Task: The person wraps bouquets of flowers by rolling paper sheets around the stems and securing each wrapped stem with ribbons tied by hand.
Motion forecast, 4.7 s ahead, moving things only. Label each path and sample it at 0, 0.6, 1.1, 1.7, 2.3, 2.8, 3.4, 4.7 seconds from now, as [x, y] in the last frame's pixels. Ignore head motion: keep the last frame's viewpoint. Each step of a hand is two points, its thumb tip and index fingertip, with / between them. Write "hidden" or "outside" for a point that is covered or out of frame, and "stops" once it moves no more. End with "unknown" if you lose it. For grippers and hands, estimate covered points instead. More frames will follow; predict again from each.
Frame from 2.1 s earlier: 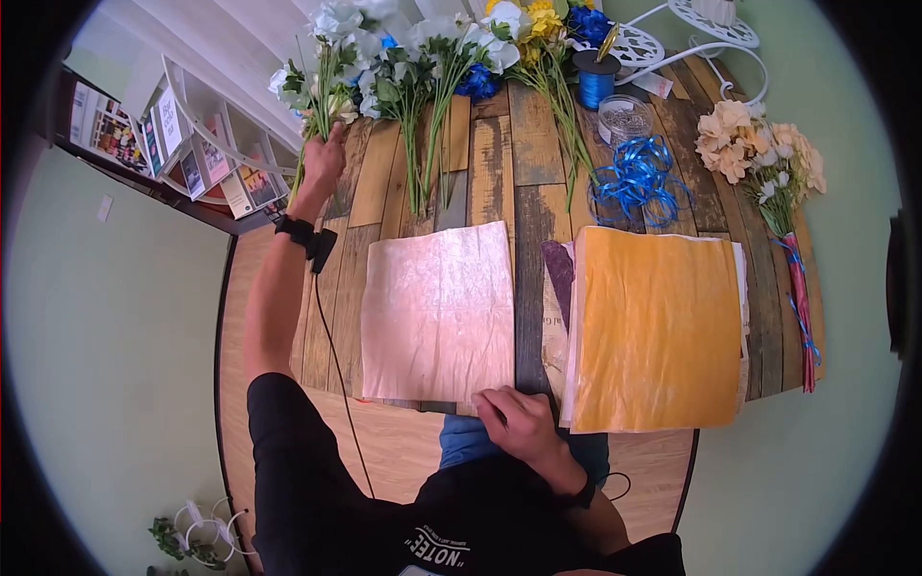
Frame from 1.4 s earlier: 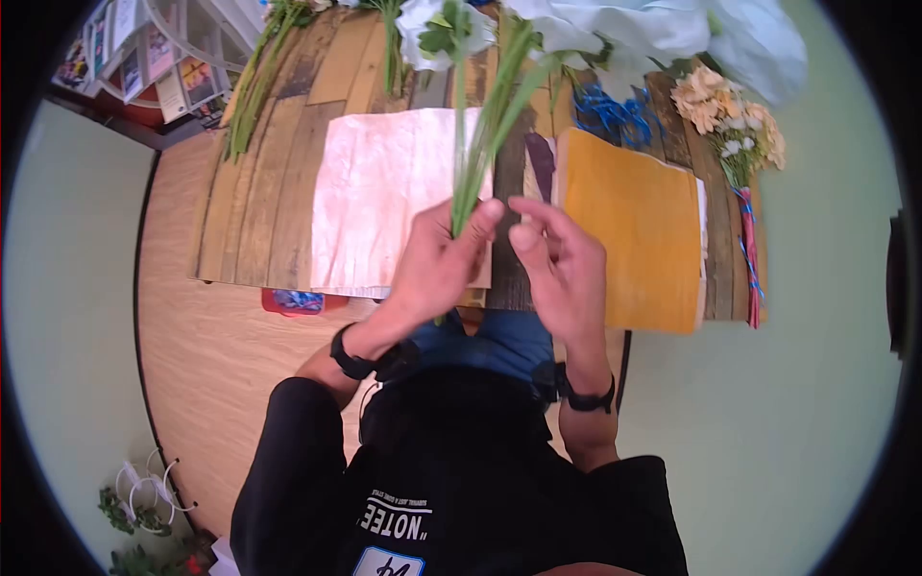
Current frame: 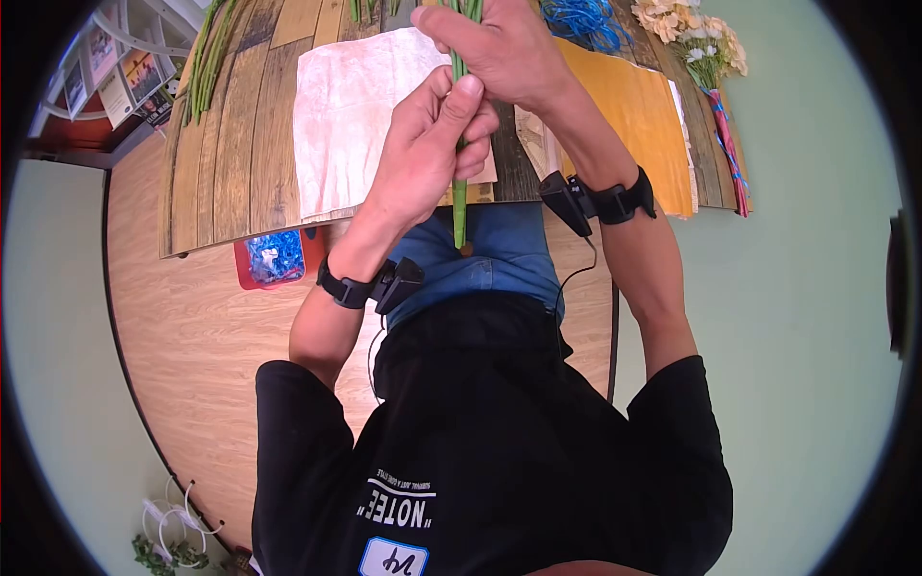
bunch of pale blue and white flowers: [465, 17] [335, 5] [322, 7] [421, 20] [438, 50] [452, 60] [462, 63] [453, 52]
pale pink wrapping paper sheet: [375, 127] [375, 127] [392, 121] [382, 152] [357, 154] stops
left hand: [468, 76]/[486, 100] [351, 52]/[369, 76] [335, 48]/[349, 73] [426, 68]/[417, 91] [428, 109]/[409, 130] [454, 113]/[421, 135] [464, 115]/[436, 139] [451, 119]/[421, 130]
right hand: [423, 16]/[449, 42] [464, 85]/[499, 89] [458, 117]/[469, 122] [451, 168]/[457, 176] [448, 152]/[443, 174] [447, 153]/[451, 178] [454, 136]/[459, 148] [452, 137]/[454, 152]

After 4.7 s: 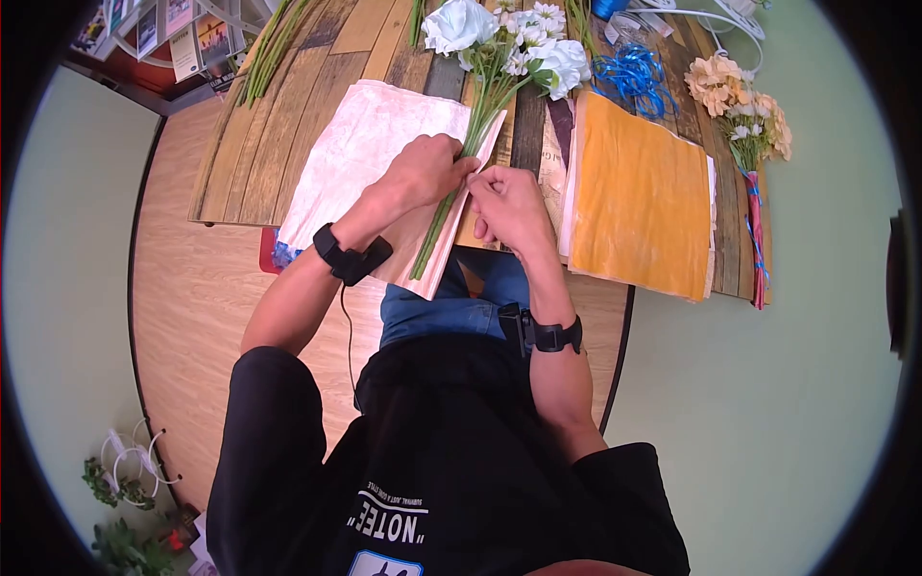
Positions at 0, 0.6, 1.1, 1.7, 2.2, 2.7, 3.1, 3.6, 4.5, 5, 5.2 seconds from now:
bunch of pale blue and white flowers: [491, 95] [485, 97] [479, 104] [478, 105] [472, 104] [463, 108] [439, 114] [446, 125] [461, 116] [440, 107] [444, 108]
pale pink wrapping paper sheet: [386, 180] [384, 180] [378, 184] [374, 179] [367, 179] [365, 178] [350, 184] [359, 202] [362, 194] stops
left hand: [476, 161]/[447, 166] [470, 164]/[450, 164] [471, 165]/[446, 169] [468, 166]/[442, 179] [457, 162]/[442, 178] [462, 166]/[442, 176] [423, 176]/[415, 179] [452, 279]/[442, 242] [437, 270]/[429, 235] [436, 268]/[422, 235] [432, 271]/[421, 234]
right hand: [471, 179]/[472, 194] [473, 157]/[476, 178] [474, 158]/[474, 172] [458, 204]/[456, 200] [447, 220]/[443, 206] [436, 238]/[425, 220] [432, 229]/[420, 217] [432, 227]/[422, 215] [434, 230]/[425, 216] [476, 165]/[431, 166] [464, 163]/[420, 163]

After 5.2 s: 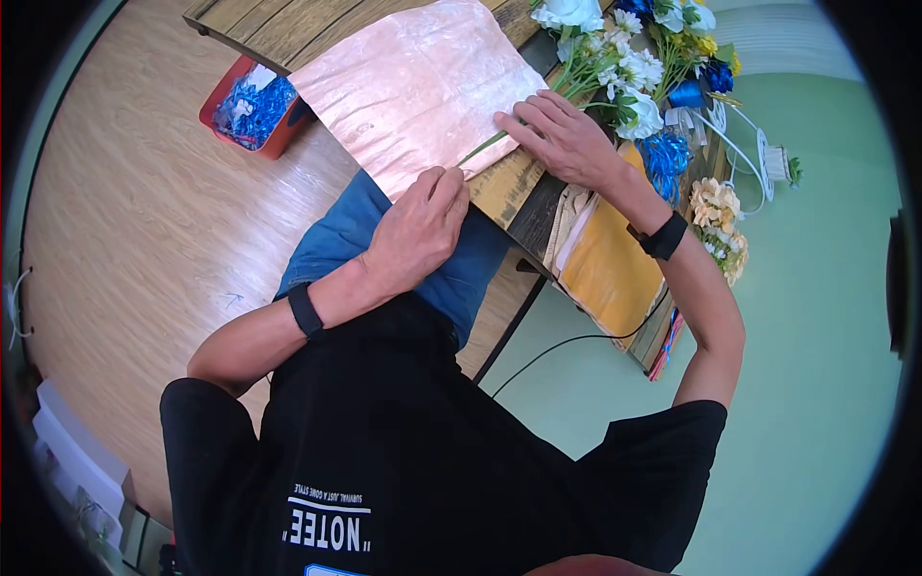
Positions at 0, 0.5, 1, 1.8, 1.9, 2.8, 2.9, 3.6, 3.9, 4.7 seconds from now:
bunch of pale blue and white flowers: [568, 92] [566, 79] [566, 58] [698, 24] [715, 44] [740, 90] [729, 73] [669, 87] [677, 88] [726, 79]
pale pink wrapping paper sheet: [418, 98] [414, 88] [392, 76] outside outside [540, 44] [531, 38] [458, 50] [476, 35] [578, 66]
left hand: [447, 220]/[465, 180] [442, 206]/[459, 171] [407, 183]/[434, 152] [447, 34]/outside [452, 27]/outside [525, 18]/outside [522, 10]/outside [493, 32]/[462, 37] [465, 40]/outside [595, 47]/[582, 29]
right hand: [532, 141]/[500, 115] [520, 144]/[487, 108] [508, 115]/[474, 79] [527, 12]/outside [524, 21]/outside [576, 55]/[597, 31] [571, 52]/[597, 9] [551, 68]/[552, 45] [562, 60]/[559, 53] [652, 77]/[659, 66]

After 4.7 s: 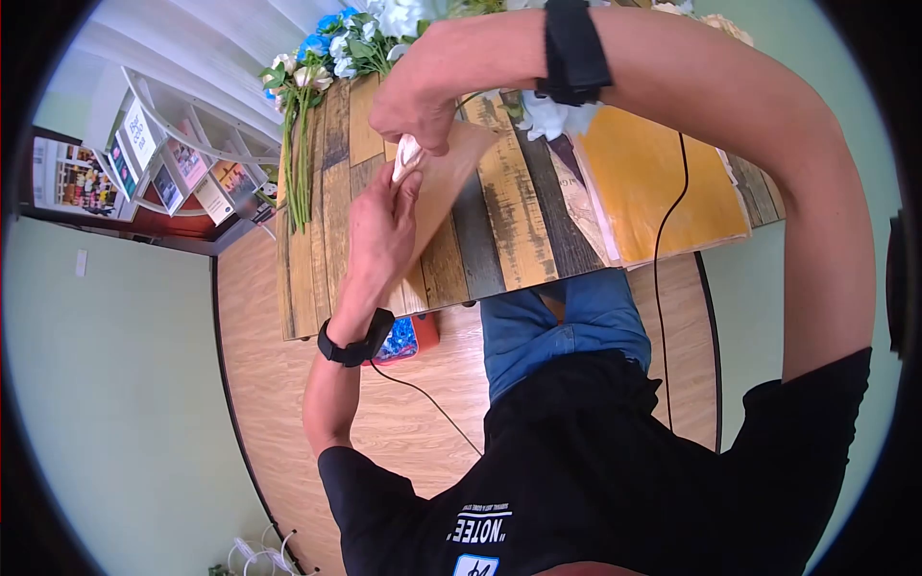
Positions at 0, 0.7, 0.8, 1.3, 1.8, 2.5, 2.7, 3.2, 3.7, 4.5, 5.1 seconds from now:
bunch of pale blue and white flowers: [468, 43] [382, 91] [374, 94] [375, 115] [386, 130] [377, 164] [378, 162] [373, 137] [418, 78] [385, 122] [409, 124]
pale pink wrapping paper sheet: [429, 194] [424, 217] [429, 212] [481, 212] [493, 225] [455, 188] [454, 183] [430, 191] [423, 209] [366, 279] [410, 295]
left hand: [417, 177]/[407, 171] [400, 192]/[420, 191] [400, 190]/[421, 188] [413, 195]/[432, 188] [424, 192]/[441, 180] [465, 197]/[469, 176] [484, 198]/[485, 179] [521, 167]/[503, 149] [455, 246]/[390, 201] [354, 303]/[356, 295] [385, 271]/[388, 228]
right hand: [454, 133]/[449, 114] [435, 134]/[430, 77] [430, 140]/[429, 90] [453, 137]/[470, 126] [452, 141]/[461, 132] [455, 228]/[456, 191] [445, 217]/[457, 183] [405, 154]/[429, 122] [394, 96]/[409, 117] [366, 136]/[377, 166] [422, 133]/[417, 159]

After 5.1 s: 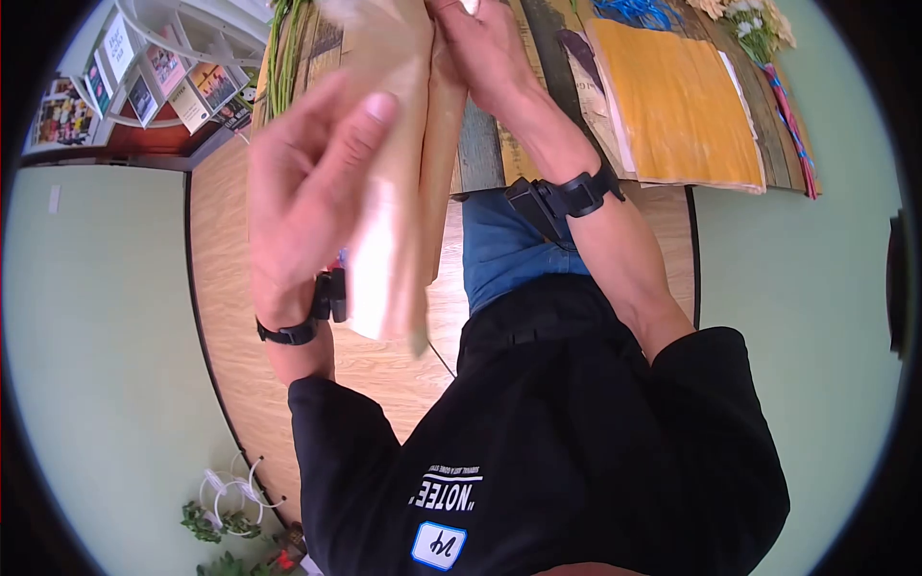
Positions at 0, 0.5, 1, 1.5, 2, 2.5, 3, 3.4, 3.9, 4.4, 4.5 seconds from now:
bunch of pale blue and white flowers: outside outside outside [406, 15] [420, 68] [433, 69] [438, 72] [422, 75] [394, 59] [421, 28] [430, 25]
pale pink wrapping paper sheet: [403, 158] [445, 156] [478, 178] [498, 204] [525, 177] [526, 184] [527, 188] [519, 194] [499, 158] [514, 80] [521, 122]
left hand: [385, 89]/[393, 56] [412, 99]/[440, 101] [436, 107]/[447, 105] [441, 112]/[456, 111] [465, 124]/[478, 119] [463, 118]/[486, 121] [461, 109]/[486, 116] [453, 110]/[477, 115] [448, 90]/[468, 98] [480, 38]/[510, 59] [483, 33]/[506, 52]
right hand: outside/[429, 20] outside/[428, 46] [432, 19]/[462, 81] [431, 37]/[437, 104] [539, 127]/[563, 151] [544, 137]/[570, 166] [547, 140]/[570, 167] [540, 150]/[559, 172] [508, 185]/[523, 154] [523, 124]/[528, 106] [526, 117]/[534, 102]

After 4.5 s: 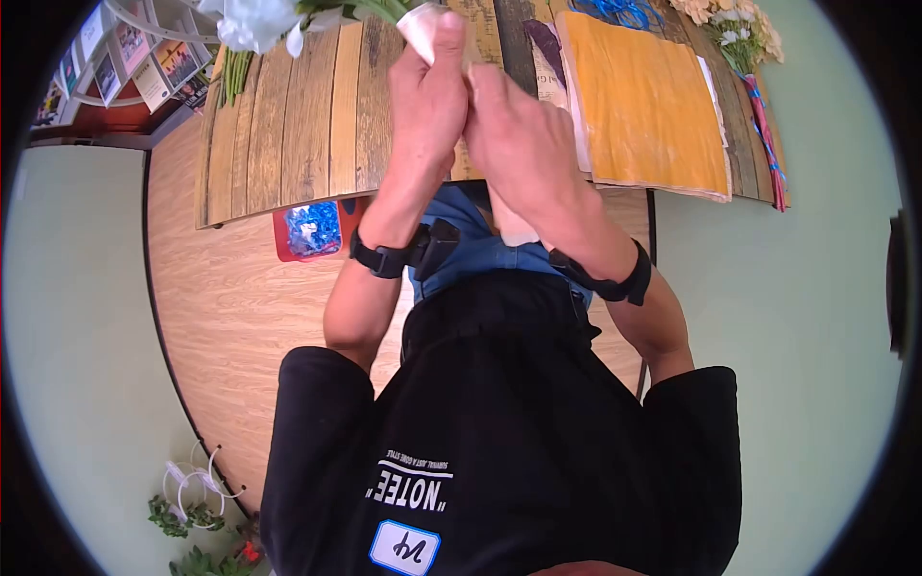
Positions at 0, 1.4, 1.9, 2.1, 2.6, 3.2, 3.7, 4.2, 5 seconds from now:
bunch of pale blue and white flowers: [377, 9] [425, 88] [437, 115] [432, 116] [430, 125] [425, 135] [421, 140] [420, 151] [441, 153]
pale pink wrapping paper sheet: [467, 115] [440, 227] [452, 254] [458, 261] [481, 259] [499, 259] [508, 252] [505, 252] [505, 224]
left hand: [432, 18]/[460, 39] [435, 252]/[443, 250] [415, 181]/[432, 193] [421, 183]/[432, 190] [411, 202]/[428, 198] [451, 171]/[475, 174] [458, 171]/[477, 171] [457, 173]/[475, 177] [481, 171]/[505, 184]
right hand: [473, 109]/[482, 94] [445, 169]/[448, 170] [463, 197]/[457, 202] [454, 202]/[452, 209] [458, 218]/[447, 221] [521, 229]/[509, 235] [520, 226]/[537, 241] [515, 234]/[529, 247] [511, 247]/[521, 218]

